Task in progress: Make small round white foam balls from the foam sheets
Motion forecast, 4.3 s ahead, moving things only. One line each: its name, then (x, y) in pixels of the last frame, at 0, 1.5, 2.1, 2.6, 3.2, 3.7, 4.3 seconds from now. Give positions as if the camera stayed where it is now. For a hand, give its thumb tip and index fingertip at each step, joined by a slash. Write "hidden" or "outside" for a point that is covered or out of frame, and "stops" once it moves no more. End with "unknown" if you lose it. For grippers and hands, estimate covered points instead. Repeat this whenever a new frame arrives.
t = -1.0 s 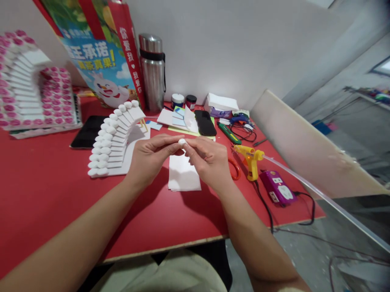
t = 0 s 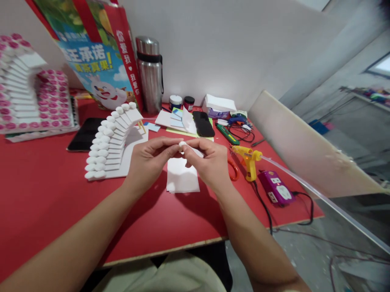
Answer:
right hand: (182, 147)/(181, 151) (185, 146)/(184, 150) (183, 146)/(180, 147) (182, 149)/(179, 149) (185, 149)/(185, 153) (188, 137)/(183, 148) (184, 146)/(181, 152)

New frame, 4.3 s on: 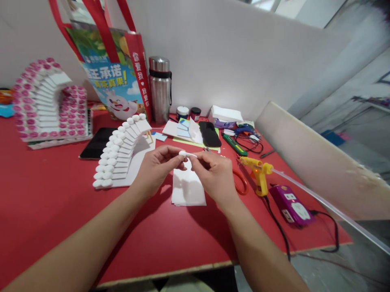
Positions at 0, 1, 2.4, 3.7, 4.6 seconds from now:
right hand: (191, 157)/(187, 163) (189, 164)/(185, 166) (182, 160)/(183, 160) (185, 158)/(190, 160) (188, 163)/(185, 162)

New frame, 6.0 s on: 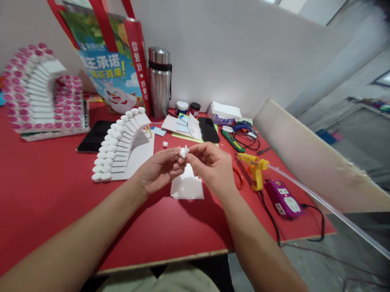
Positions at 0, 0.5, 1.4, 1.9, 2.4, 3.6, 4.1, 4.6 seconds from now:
small white foam ball: (183, 152) (186, 152) (182, 151) (175, 142) (174, 143) (175, 145) stops
yellow hot glue gun: (255, 165) (255, 165) (255, 164) (261, 145) (207, 153) (201, 158) hidden hidden
left hand: (183, 150)/(182, 155) (185, 149)/(186, 154) (180, 150)/(179, 155) (174, 141)/(172, 147) (173, 141)/(171, 144) (175, 143)/(171, 147) (175, 143)/(171, 147) (177, 146)/(173, 148)
right hand: (187, 155)/(190, 153) (196, 147)/(198, 156) (250, 173)/(254, 177) (246, 156)/(245, 155) (199, 161)/(200, 172) (192, 163)/(197, 176) unknown

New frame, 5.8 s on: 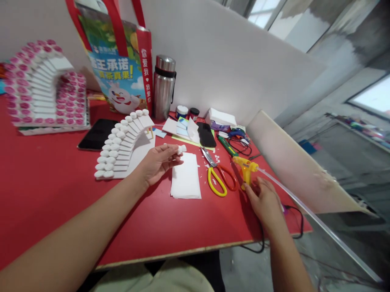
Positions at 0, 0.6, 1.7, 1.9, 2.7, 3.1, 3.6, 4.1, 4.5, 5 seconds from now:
small white foam ball: (182, 149) (184, 151) (185, 154) (184, 155) (184, 155) (184, 155) (183, 154) (187, 159) stops
left hand: (180, 146)/(178, 151) (182, 148)/(180, 153) (186, 152)/(181, 156) (186, 153)/(181, 156) (189, 154)/(182, 157) (188, 154)/(181, 157) (189, 156)/(182, 153) (193, 165)/(185, 158) stops

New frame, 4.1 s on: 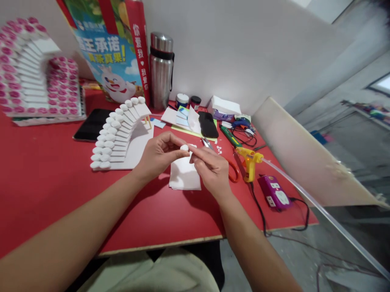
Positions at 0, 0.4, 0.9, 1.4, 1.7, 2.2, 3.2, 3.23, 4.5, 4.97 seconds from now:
left hand: (191, 155)/(183, 148) (193, 156)/(183, 150) (191, 156)/(183, 150) (191, 155)/(184, 150) (191, 154)/(188, 151) (191, 156)/(193, 152) (191, 153)/(191, 155) (191, 153)/(191, 155) (193, 152)/(193, 150) (189, 148)/(190, 146)
right hand: (197, 158)/(184, 148) (197, 158)/(183, 149) (196, 158)/(183, 150) (195, 158)/(184, 148) (197, 153)/(190, 148) (190, 152)/(191, 151) (187, 153)/(189, 154) (187, 153)/(189, 154) (196, 148)/(195, 149) (258, 174)/(260, 169)

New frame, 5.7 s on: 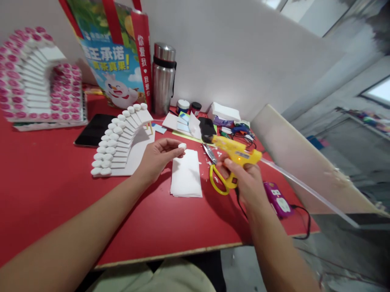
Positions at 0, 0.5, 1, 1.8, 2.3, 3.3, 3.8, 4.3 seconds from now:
yellow hot glue gun: (238, 154) (214, 158) (213, 158) (214, 158) (213, 158) (248, 163) stops
right hand: (225, 159)/(222, 162) (205, 164)/(201, 171) (204, 164)/(201, 172) (202, 165)/(206, 179) (203, 166)/(206, 180) (238, 164)/(243, 173) (244, 187)/(246, 172) (195, 158)/(189, 145)

